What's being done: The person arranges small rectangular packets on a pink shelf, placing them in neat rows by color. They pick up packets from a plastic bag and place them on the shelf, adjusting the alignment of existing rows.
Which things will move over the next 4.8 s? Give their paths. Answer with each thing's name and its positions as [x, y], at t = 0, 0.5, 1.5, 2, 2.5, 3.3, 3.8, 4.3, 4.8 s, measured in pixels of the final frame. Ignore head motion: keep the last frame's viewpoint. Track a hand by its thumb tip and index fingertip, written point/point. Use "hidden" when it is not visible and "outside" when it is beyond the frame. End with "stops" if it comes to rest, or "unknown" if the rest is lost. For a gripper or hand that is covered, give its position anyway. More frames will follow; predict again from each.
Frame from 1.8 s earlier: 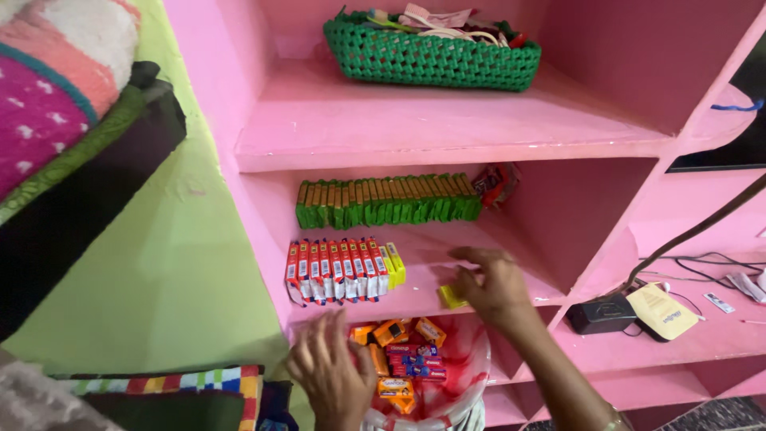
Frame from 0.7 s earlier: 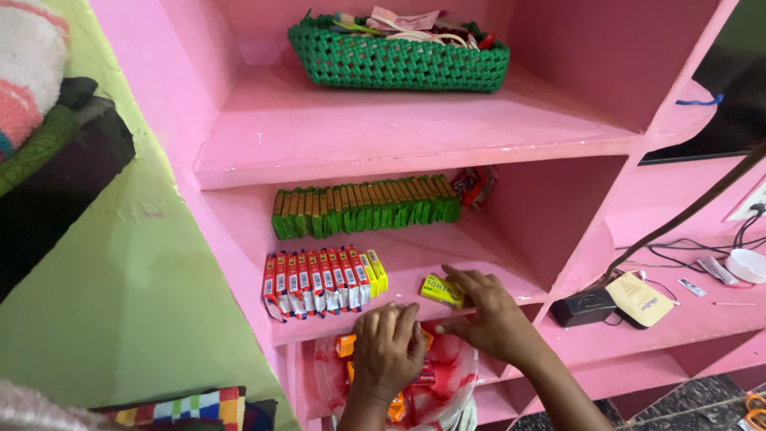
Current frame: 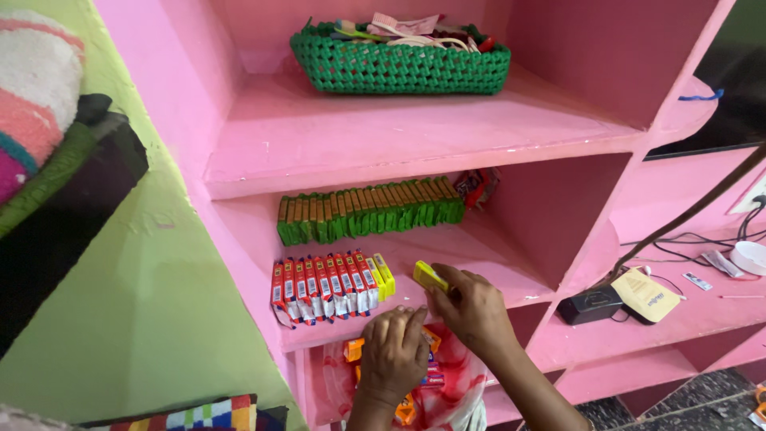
yellow packet: [430, 278] [447, 291] [392, 271] stops
left hand: [419, 333]/[420, 307] [421, 332]/[418, 303] [419, 350]/[418, 319] [393, 331]/[387, 304] [393, 330]/[387, 301] [386, 332]/[394, 306] [387, 334]/[388, 305] [382, 326]/[390, 306] [385, 325]/[391, 306]
right hand: [432, 290]/[437, 264] [453, 290]/[436, 279] [402, 292]/[391, 250] [396, 300]/[375, 252] [395, 301]/[369, 257] [412, 309]/[429, 253] [429, 384]/[432, 362] [386, 404]/[388, 396] [423, 386]/[418, 374]

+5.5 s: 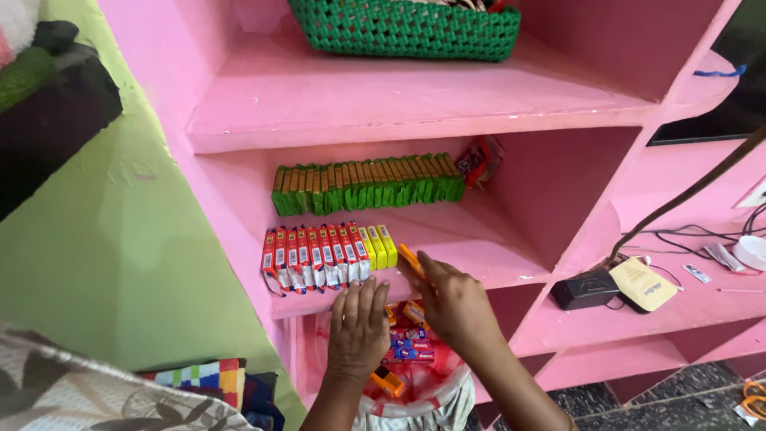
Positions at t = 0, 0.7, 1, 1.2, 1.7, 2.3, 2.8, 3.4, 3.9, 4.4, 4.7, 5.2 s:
orange packet: [412, 261] [398, 244] [398, 242] [396, 242] [400, 240] [407, 244] [429, 235] [395, 240] [417, 242] [411, 247] [400, 241] [399, 243]
right hand: [417, 278]/[422, 249] [406, 263]/[404, 233] [404, 260]/[403, 232] [403, 262]/[404, 233] [396, 264]/[400, 231] [415, 262]/[411, 229] [432, 234]/[445, 215] [399, 266]/[399, 227] [438, 245]/[430, 228] [412, 258]/[411, 218] [408, 260]/[397, 215] [408, 266]/[395, 215]

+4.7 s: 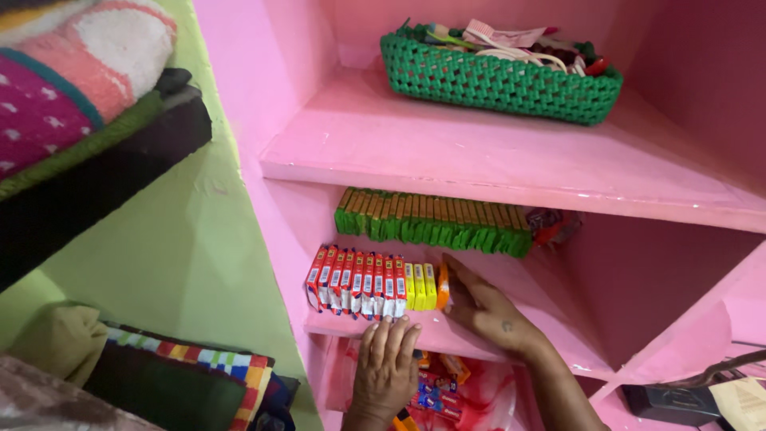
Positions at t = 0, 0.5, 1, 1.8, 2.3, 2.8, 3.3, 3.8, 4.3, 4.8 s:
yellow packet: [431, 286] [431, 286] [431, 286] [431, 286] [430, 283] [429, 285] [429, 283] [430, 265] stops
orange packet: [443, 285] [442, 286] [438, 288] [444, 285] [443, 284] [444, 284] [444, 282] [443, 276] [439, 266] [439, 263]
left hand: [408, 351]/[412, 325] [410, 358]/[411, 327] [437, 365]/[447, 324] [381, 328]/[313, 309] [391, 307]/[312, 287] [386, 310]/[311, 285] [383, 309]/[316, 285] [464, 359]/[449, 304] [454, 352]/[452, 298] [454, 351]/[444, 303]
right hand: [446, 307]/[446, 257] [446, 313]/[444, 257] [450, 313]/[441, 269] [432, 318]/[438, 255] [419, 318]/[427, 260] [420, 327]/[423, 251] [435, 324]/[431, 255] [439, 313]/[445, 243] [446, 311]/[440, 243] [487, 229]/[477, 219]

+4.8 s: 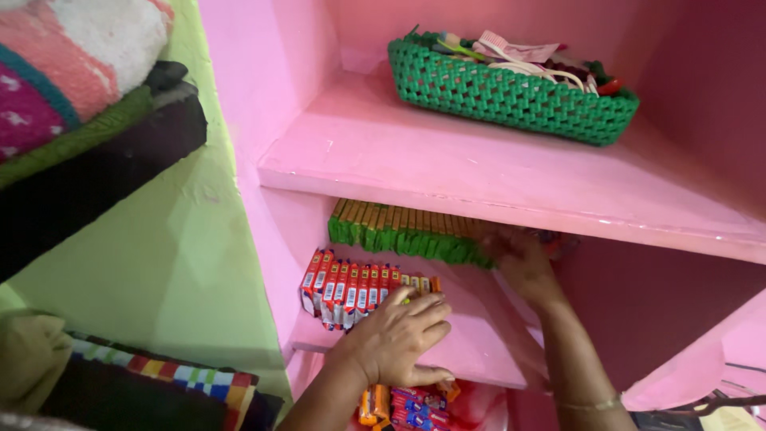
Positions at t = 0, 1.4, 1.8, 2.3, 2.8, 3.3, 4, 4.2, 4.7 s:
green packet: hidden hidden hidden hidden [393, 231] [399, 250] [409, 222] [406, 225] [402, 234]
right hand: [486, 251]/[475, 239] [448, 259]/[458, 215] [445, 254]/[453, 212] [393, 246]/[394, 223] [396, 247]/[397, 243] [410, 258]/[392, 247] [416, 213]/[423, 196] [401, 224]/[405, 209] [393, 247]/[406, 232]

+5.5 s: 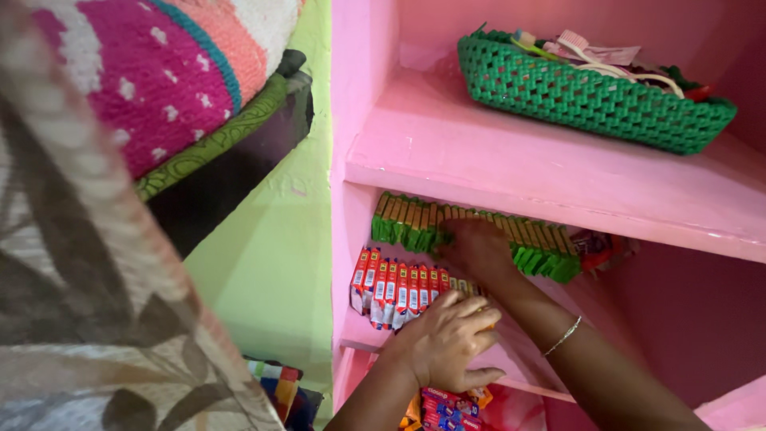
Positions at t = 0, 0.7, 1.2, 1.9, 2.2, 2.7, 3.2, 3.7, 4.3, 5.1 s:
green packet: [424, 226] [424, 226] [426, 227] [425, 228] [424, 243] [424, 248] [429, 211] [442, 244] [425, 230] [421, 232]
right hand: [437, 251]/[440, 230] [434, 242]/[438, 220] [423, 244]/[434, 228] [434, 250]/[427, 238] [433, 254]/[426, 246] [433, 259]/[417, 249] [444, 218]/[441, 198] [435, 251]/[443, 226] [417, 252]/[427, 236] [421, 243]/[429, 232]

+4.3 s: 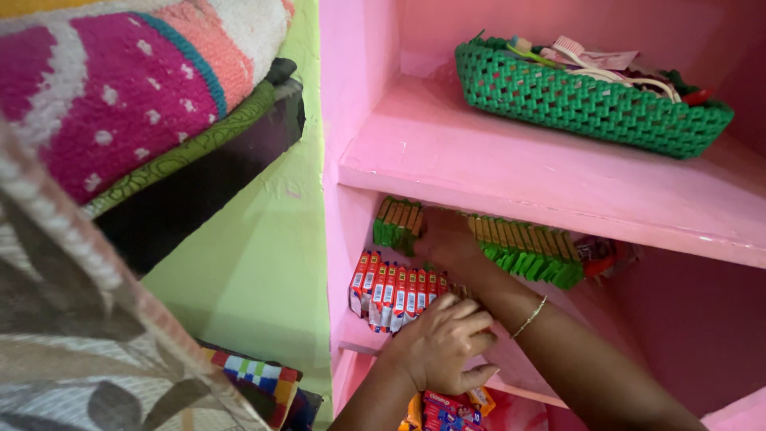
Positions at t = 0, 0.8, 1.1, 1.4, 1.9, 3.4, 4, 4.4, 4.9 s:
green packet: [423, 232] [419, 234] [435, 240] [445, 251] [428, 239] [418, 236] [413, 244] [416, 249] [427, 215]
right hand: [414, 254]/[425, 239] [419, 245]/[427, 235] [424, 247]/[429, 241] [439, 243]/[440, 236] [417, 244]/[426, 238] [427, 243]/[418, 228] [424, 261]/[408, 245] [426, 255]/[408, 248] [440, 210]/[439, 199]

